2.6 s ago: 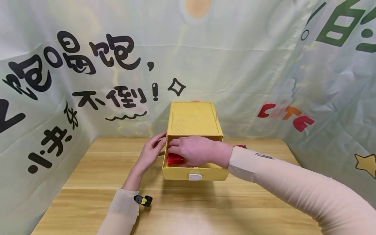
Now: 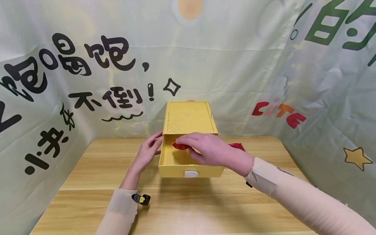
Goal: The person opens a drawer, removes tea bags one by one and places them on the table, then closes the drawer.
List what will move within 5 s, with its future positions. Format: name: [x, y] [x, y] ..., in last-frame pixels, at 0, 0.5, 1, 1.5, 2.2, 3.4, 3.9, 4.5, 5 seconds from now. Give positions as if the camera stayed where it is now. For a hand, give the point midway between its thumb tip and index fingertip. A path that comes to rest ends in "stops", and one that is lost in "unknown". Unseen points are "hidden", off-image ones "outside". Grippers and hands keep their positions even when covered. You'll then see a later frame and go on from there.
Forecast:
red foil tea packet: [182, 146] [188, 146] [194, 143] [209, 138] [231, 138] [246, 140] [250, 144] [250, 148] [249, 150]
right hand: [186, 147] [191, 149] [200, 145] [212, 141] [236, 141] [252, 143] [256, 147] [256, 151] [255, 152]

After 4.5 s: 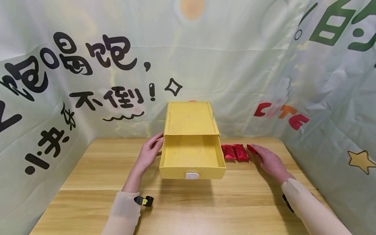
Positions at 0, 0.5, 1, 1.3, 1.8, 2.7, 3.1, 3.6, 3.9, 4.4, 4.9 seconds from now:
right hand: [258, 153] [257, 153] [255, 154] [255, 155] [256, 156] [250, 152] [245, 153] [232, 162] [216, 173] [195, 187] [188, 185]

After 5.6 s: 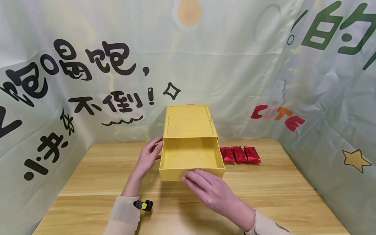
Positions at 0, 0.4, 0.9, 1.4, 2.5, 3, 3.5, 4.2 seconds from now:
yellow drawer with white handle: [192, 164] [192, 162] [192, 159] [191, 155] [191, 147] stops
right hand: [190, 182] [190, 177] [190, 172] [190, 166] [189, 154] [189, 149] [190, 148] [190, 159]

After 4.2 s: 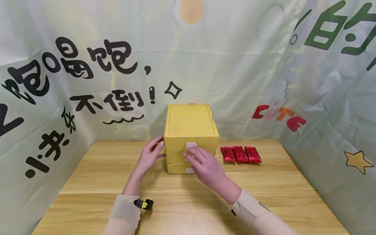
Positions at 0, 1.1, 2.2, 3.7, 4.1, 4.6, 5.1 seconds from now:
yellow drawer with white handle: [188, 157] [191, 157] [191, 161] [191, 173] [192, 177] stops
right hand: [191, 158] [191, 160] [192, 165] [193, 186] [195, 193] [194, 199] [197, 183]

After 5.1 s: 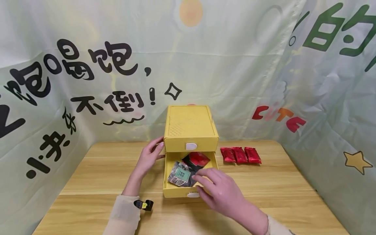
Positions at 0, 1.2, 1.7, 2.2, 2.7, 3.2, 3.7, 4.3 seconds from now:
green and black tea sachet: [181, 174] [181, 174] [180, 175] [181, 175] [183, 175] [187, 174] [191, 173] [201, 162]
right hand: [197, 183] [185, 172] [181, 173] [181, 174] [185, 177] [190, 176] [194, 172] [206, 158]

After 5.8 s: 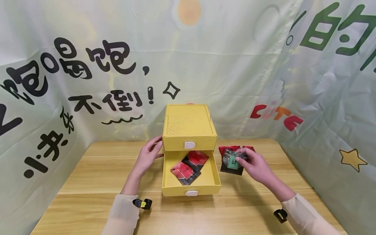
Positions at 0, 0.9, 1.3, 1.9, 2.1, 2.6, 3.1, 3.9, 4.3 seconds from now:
green and black tea sachet: [233, 163] [234, 171] [233, 173] [232, 173] [232, 173] [232, 173] [228, 173] stops
right hand: [239, 157] [237, 166] [236, 167] [236, 169] [237, 168] [237, 168] [236, 162] [227, 158] [215, 161]

